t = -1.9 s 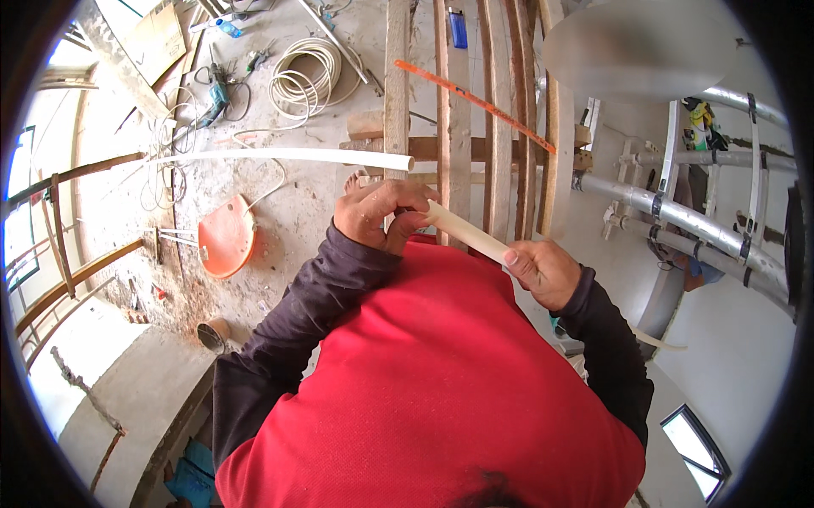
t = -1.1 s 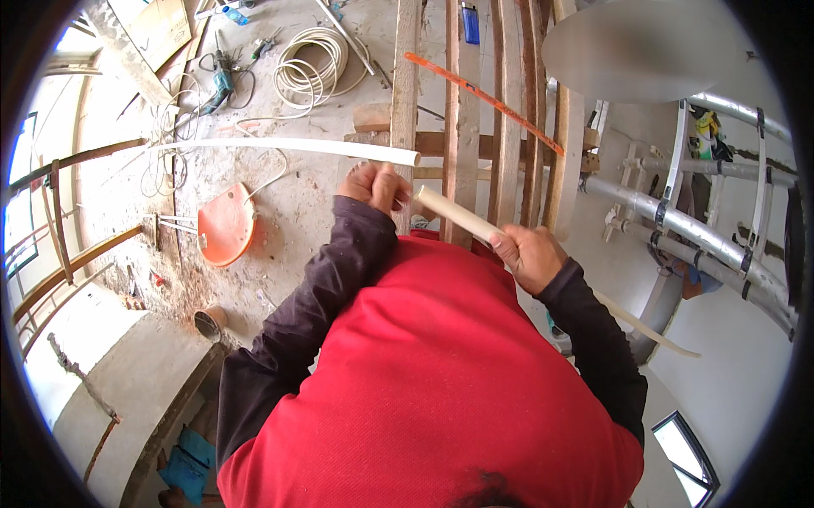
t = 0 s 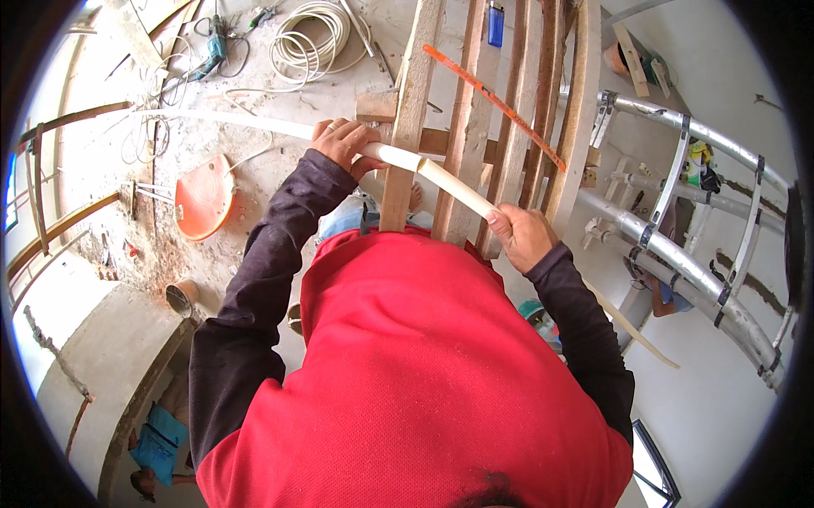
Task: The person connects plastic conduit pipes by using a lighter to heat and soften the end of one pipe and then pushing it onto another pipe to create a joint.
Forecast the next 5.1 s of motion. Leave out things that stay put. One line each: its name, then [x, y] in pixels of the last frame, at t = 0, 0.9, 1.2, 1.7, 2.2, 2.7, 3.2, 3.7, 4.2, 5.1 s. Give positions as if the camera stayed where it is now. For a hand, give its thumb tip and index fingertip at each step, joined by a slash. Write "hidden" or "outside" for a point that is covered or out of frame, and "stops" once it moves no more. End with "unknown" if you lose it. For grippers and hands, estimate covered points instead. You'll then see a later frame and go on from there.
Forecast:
cream conduit pipe with blue stripe: [483, 208] [483, 220] [484, 223] [487, 225] [486, 228] [489, 234] [488, 241] [488, 242] [486, 245] [479, 244]
white conduit pipe with flared end: [265, 123] [260, 130] [261, 132] [260, 135] [268, 136] [273, 139] [279, 142] [279, 143] [278, 146] [273, 147]
left hand: [386, 167]/[373, 138] [384, 178]/[377, 152] [383, 182]/[376, 154] [385, 186]/[376, 159] [385, 192]/[379, 163] [386, 197]/[381, 166] [382, 197]/[378, 170] [382, 203]/[379, 175] [382, 202]/[379, 178] [383, 210]/[379, 181]
right hand: [488, 213]/[503, 227] [488, 224]/[505, 238] [487, 228]/[507, 242] [493, 224]/[508, 246] [494, 223]/[511, 257] [498, 221]/[511, 259] [495, 227]/[499, 255] [502, 243]/[488, 239] [494, 251]/[479, 235] [490, 250]/[477, 235]

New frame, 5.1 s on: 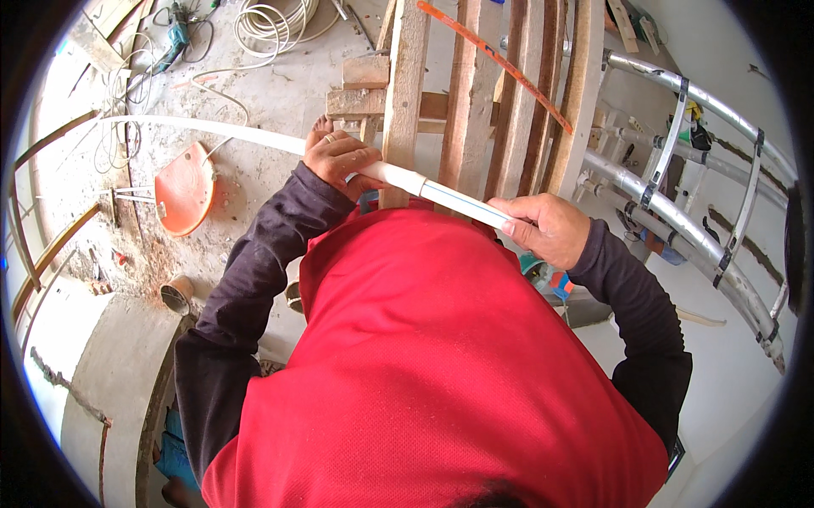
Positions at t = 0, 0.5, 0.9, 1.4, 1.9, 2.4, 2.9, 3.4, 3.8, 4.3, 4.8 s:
left hand: [382, 187]/[375, 155] [382, 188]/[375, 157] [383, 189]/[375, 156] [401, 212]/[400, 170] [408, 208]/[401, 170] [376, 180]/[368, 170] [376, 182]/[371, 171] [397, 198]/[390, 169] [422, 200]/[418, 168] [430, 202]/[410, 171] [435, 218]/[434, 150]
right hand: [505, 224]/[489, 207] [503, 224]/[487, 206] [500, 221]/[487, 207] [497, 224]/[485, 208] [499, 225]/[486, 213] [506, 222]/[497, 218] [501, 227]/[494, 228] [503, 220]/[505, 230] [505, 216]/[506, 224] [496, 215]/[500, 218] [495, 218]/[499, 217]

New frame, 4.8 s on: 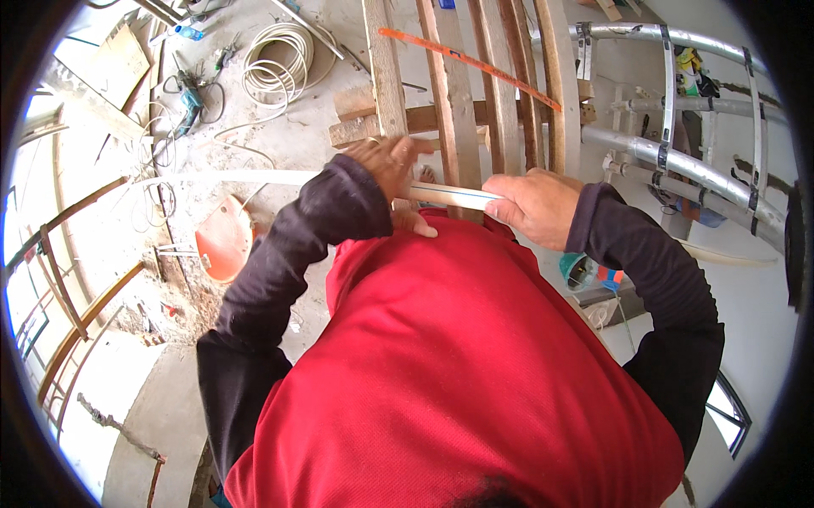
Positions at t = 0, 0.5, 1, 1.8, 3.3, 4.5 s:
cream conduit pipe with blue stripe: [481, 199] [477, 208] [480, 201] [478, 201] [479, 214] [555, 233]
white conduit pipe with flared end: [270, 177] [249, 186] stops
left hand: [434, 216]/[422, 156] outside outside [406, 204]/[399, 176] [386, 200]/[378, 192] [384, 195]/[374, 193]
right hand: [491, 204]/[499, 204] [493, 212]/[500, 213] [491, 208]/[500, 206] [489, 205]/[500, 207] [492, 220]/[509, 219] [573, 252]/[589, 236]

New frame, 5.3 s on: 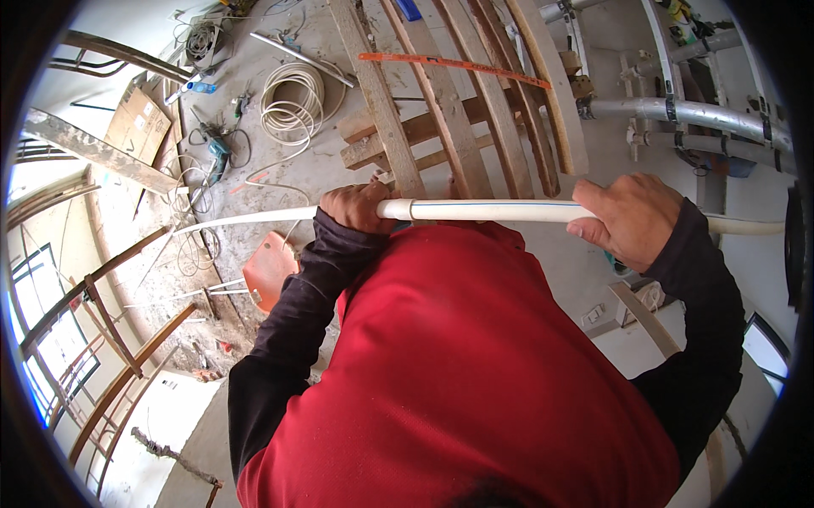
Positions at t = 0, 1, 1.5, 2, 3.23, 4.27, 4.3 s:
cream conduit pipe with blue stripe: [560, 212] [594, 208] [618, 173] [557, 108] [521, 123] [581, 139] [578, 136]
white conduit pipe with flared end: [280, 215] [279, 213] [265, 214] [233, 220] [351, 146] [412, 120] [410, 119]
left hand: [399, 196]/[376, 208] [398, 184]/[380, 198] [388, 196]/[373, 199] [365, 223]/[342, 187] [348, 174]/[342, 151] [419, 153]/[411, 127] [418, 155]/[410, 129]
right hand: [575, 225]/[599, 210] [609, 216]/[632, 218] [666, 205]/[679, 198] [561, 129]/[576, 122] [360, 105]/[364, 87] [459, 121]/[459, 104] [462, 122]/[461, 105]

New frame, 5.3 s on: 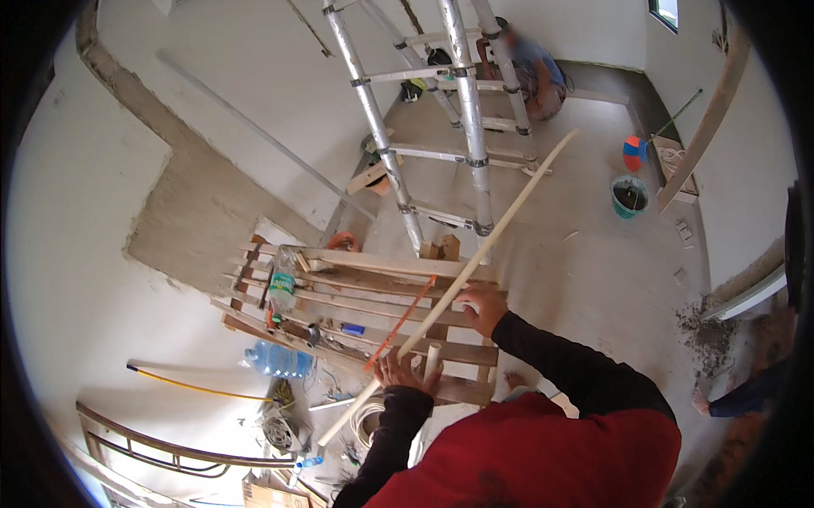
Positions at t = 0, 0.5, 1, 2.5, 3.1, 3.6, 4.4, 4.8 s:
cream conduit pipe with blue stripe: [463, 277] [436, 304] [435, 307] [475, 255] [489, 189] [526, 273] [566, 321] [564, 282]
small dark pencil: hidden hidden hidden hidden hidden hidden [556, 412] [558, 382]
left hand: [439, 372]/[414, 355] [424, 367]/[405, 353] [430, 374]/[408, 353] [401, 348]/[399, 349] [364, 386]/[367, 389] [393, 407]/[389, 406] [456, 407]/[444, 404] [458, 401]/[442, 400]
right hand: [468, 307]/[461, 302] [546, 351]/[547, 349] [556, 425]/[561, 420] [542, 421]/[546, 412] [542, 420]/[547, 410] [547, 435]/[554, 433] [566, 390]/[559, 391] [544, 386]/[544, 393]

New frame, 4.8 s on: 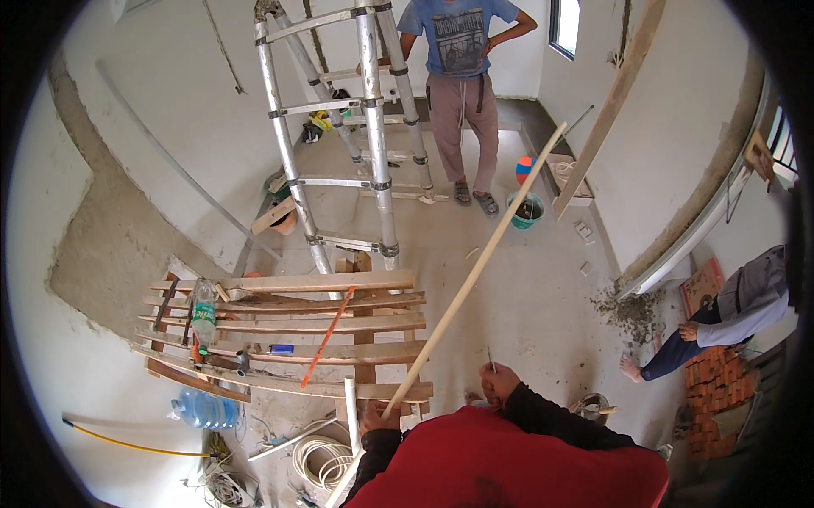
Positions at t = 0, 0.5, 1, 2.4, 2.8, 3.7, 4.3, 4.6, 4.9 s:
cream conduit pipe with blue stripe: [473, 276] [441, 252] [422, 248] [367, 279] [367, 277] [331, 301] [226, 506] [255, 494] [277, 452]
small dark pencil: [492, 362] [479, 362] [467, 360] [487, 344] [490, 339] [480, 335] [458, 347] [451, 365] [453, 307]
left hand: [400, 404]/[385, 408] [396, 405]/[381, 409] [390, 421]/[384, 422] [395, 444]/[383, 449] [393, 415]/[381, 420] [422, 496]/outside [321, 501]/[342, 507] [306, 454]/[334, 458] [316, 408]/[340, 410]
right hand: [480, 369]/[482, 375] [473, 371]/[474, 380] [455, 364]/[456, 366] [481, 352]/[477, 351] [491, 351]/[482, 346] [476, 346]/[479, 348] [458, 359]/[462, 361] [452, 371]/[445, 366] [450, 322]/[446, 317]

